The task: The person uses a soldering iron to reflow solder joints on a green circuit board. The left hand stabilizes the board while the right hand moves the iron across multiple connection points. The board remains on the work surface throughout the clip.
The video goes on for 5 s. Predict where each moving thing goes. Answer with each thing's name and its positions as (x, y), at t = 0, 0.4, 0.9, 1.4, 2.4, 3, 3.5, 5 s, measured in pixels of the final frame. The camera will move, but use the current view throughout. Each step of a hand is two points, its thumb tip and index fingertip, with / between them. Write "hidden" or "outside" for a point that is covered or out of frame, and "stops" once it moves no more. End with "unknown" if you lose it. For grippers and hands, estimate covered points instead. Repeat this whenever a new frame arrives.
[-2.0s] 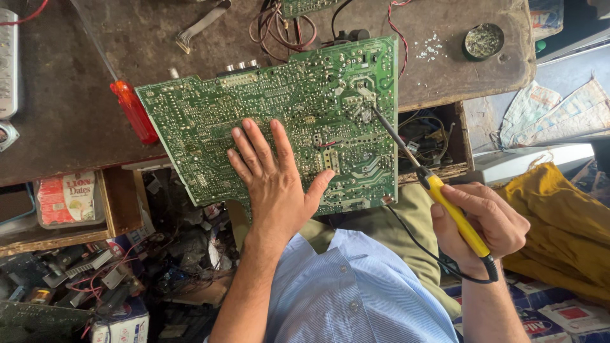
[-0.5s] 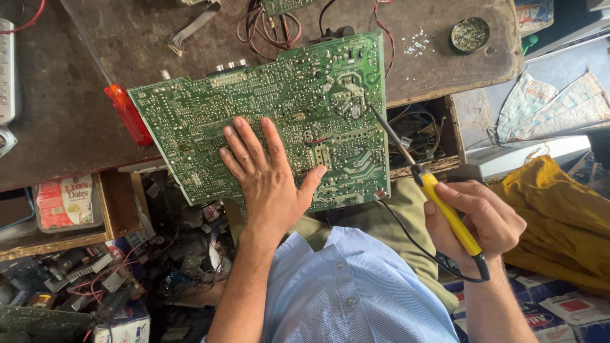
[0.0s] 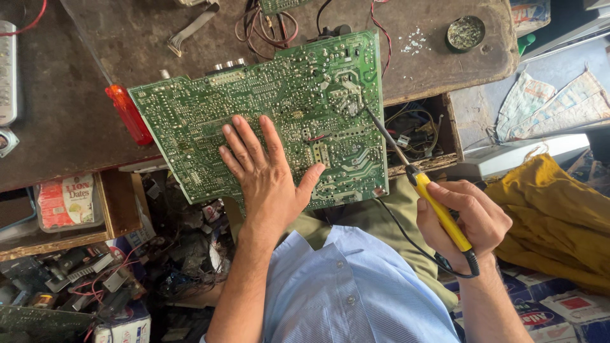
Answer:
yellow-handled soldering iron: (422, 182) (417, 184) (414, 185) (414, 187) (414, 184) (411, 190) (491, 173) (436, 174)
right hand: (426, 193)/(434, 187) (419, 196)/(426, 190) (416, 199)/(422, 190) (417, 202)/(424, 192) (417, 194)/(424, 190) (414, 197)/(421, 196) (492, 181)/(506, 171) (452, 173)/(447, 162)

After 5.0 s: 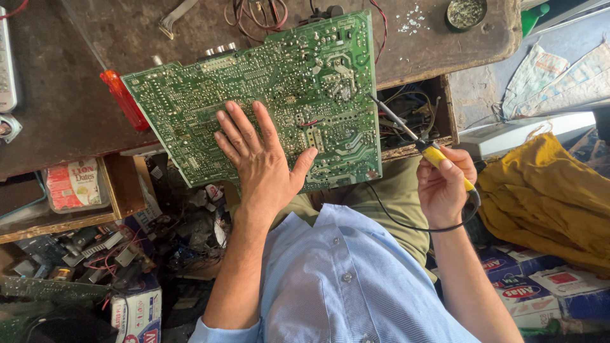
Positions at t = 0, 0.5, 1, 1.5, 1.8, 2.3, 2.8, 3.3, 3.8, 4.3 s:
yellow-handled soldering iron: (432, 154) (429, 155) (429, 156) (429, 156) (452, 155) (435, 153) stops
right hand: (448, 154)/(443, 143) (444, 154)/(440, 142) (445, 155)/(442, 143) (444, 156)/(440, 143) (469, 157)/(466, 145) (451, 154)/(448, 139) (445, 152)/(443, 139) stops

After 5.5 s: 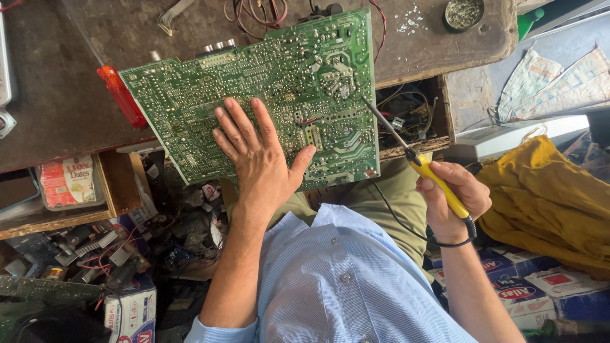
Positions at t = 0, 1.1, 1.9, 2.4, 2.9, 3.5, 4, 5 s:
yellow-handled soldering iron: (421, 165) (424, 160) (424, 160) (425, 161) (425, 161) (443, 163) (501, 91) (442, 154)
right hand: (427, 175)/(432, 165) (440, 165)/(437, 152) (440, 163)/(438, 150) (440, 164)/(438, 151) (441, 164)/(439, 151) (460, 171)/(458, 157) (510, 99)/(512, 96) (459, 162)/(457, 154)

